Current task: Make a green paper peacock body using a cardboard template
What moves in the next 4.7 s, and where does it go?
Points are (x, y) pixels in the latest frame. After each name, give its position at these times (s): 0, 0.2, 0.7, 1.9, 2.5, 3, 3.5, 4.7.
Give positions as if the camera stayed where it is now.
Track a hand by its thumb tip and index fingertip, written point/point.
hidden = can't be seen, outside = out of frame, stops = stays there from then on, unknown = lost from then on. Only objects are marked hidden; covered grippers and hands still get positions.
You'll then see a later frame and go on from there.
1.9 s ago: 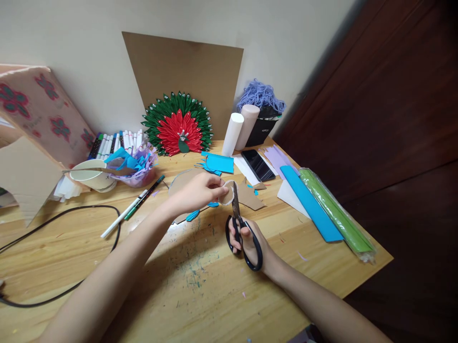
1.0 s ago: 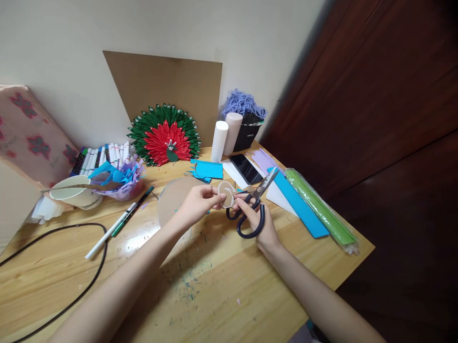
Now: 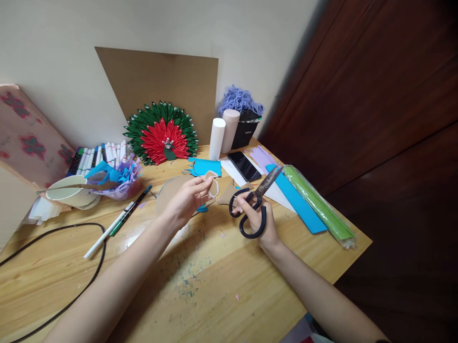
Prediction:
black-handled scissors: (255, 198) (258, 194) (260, 204) (258, 196) (228, 216) (228, 217) (229, 216) (228, 224)
small cardboard peacock body template: (212, 185) (213, 186) (232, 206) (225, 195) (210, 184) (214, 188) (214, 188) (201, 187)
left hand: (218, 182)/(217, 183) (219, 180)/(216, 187) (238, 201)/(234, 211) (235, 199)/(232, 198) (221, 184)/(219, 186) (223, 188)/(217, 194) (224, 188)/(221, 190) (211, 192)/(206, 194)
right hand: (238, 196)/(237, 201) (241, 190)/(243, 193) (238, 201)/(238, 195) (236, 196)/(239, 196) (240, 215)/(216, 229) (245, 219)/(219, 229) (243, 221)/(219, 231) (213, 237)/(228, 235)

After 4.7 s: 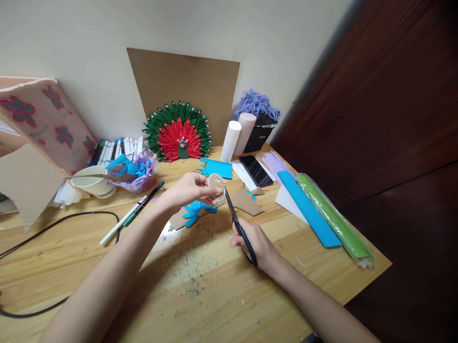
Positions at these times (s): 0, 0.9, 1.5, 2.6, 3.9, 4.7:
black-handled scissors: (238, 227) (259, 203) stops
small cardboard peacock body template: (216, 187) (214, 210) (199, 207) (201, 208) (200, 213) (200, 213)
left hand: (226, 192)/(221, 194) (216, 202)/(212, 217) (163, 225)/(170, 226) (165, 223)/(173, 227) stops
right hand: (224, 238)/(237, 237) (230, 205)/(228, 202) (198, 204)/(198, 199) (199, 203)/(199, 202) (203, 227)/(192, 206) (202, 227)/(193, 207)

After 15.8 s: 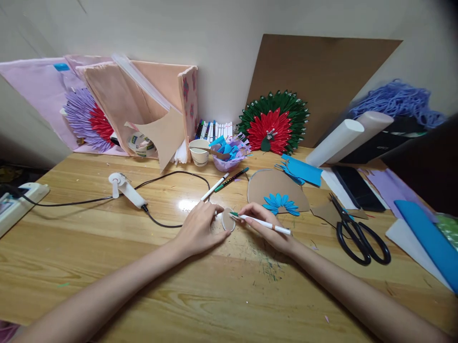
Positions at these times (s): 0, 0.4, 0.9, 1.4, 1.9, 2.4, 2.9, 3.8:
white marker with green tip: (261, 223) (259, 223) (252, 222) (252, 226) (253, 226) (252, 224) (253, 228) (252, 228)
right hand: (245, 218)/(241, 217) (245, 222)/(242, 219) (243, 224)/(236, 221) (243, 225)/(235, 223) (242, 227)/(236, 226) (243, 228)/(236, 227) (243, 230)/(236, 229) (245, 229)/(237, 224)

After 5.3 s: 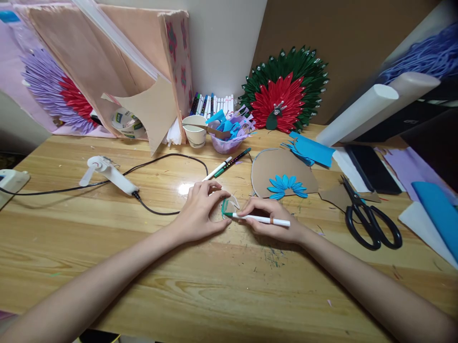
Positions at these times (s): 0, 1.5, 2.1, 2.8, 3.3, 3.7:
small cardboard peacock body template: (230, 207) (228, 208) (230, 212) (232, 216) stops
white marker with green tip: (258, 218) (253, 216) (273, 201) (276, 214) (278, 215) (278, 221)
left hand: (229, 219)/(233, 197) (226, 221)/(234, 198) (227, 227)/(234, 194) (229, 222)/(238, 204) stops
right hand: (247, 216)/(240, 213) (242, 218)/(235, 216) (263, 197)/(256, 197) (252, 216)/(252, 216) (255, 218)/(254, 219) (256, 223)/(256, 225)

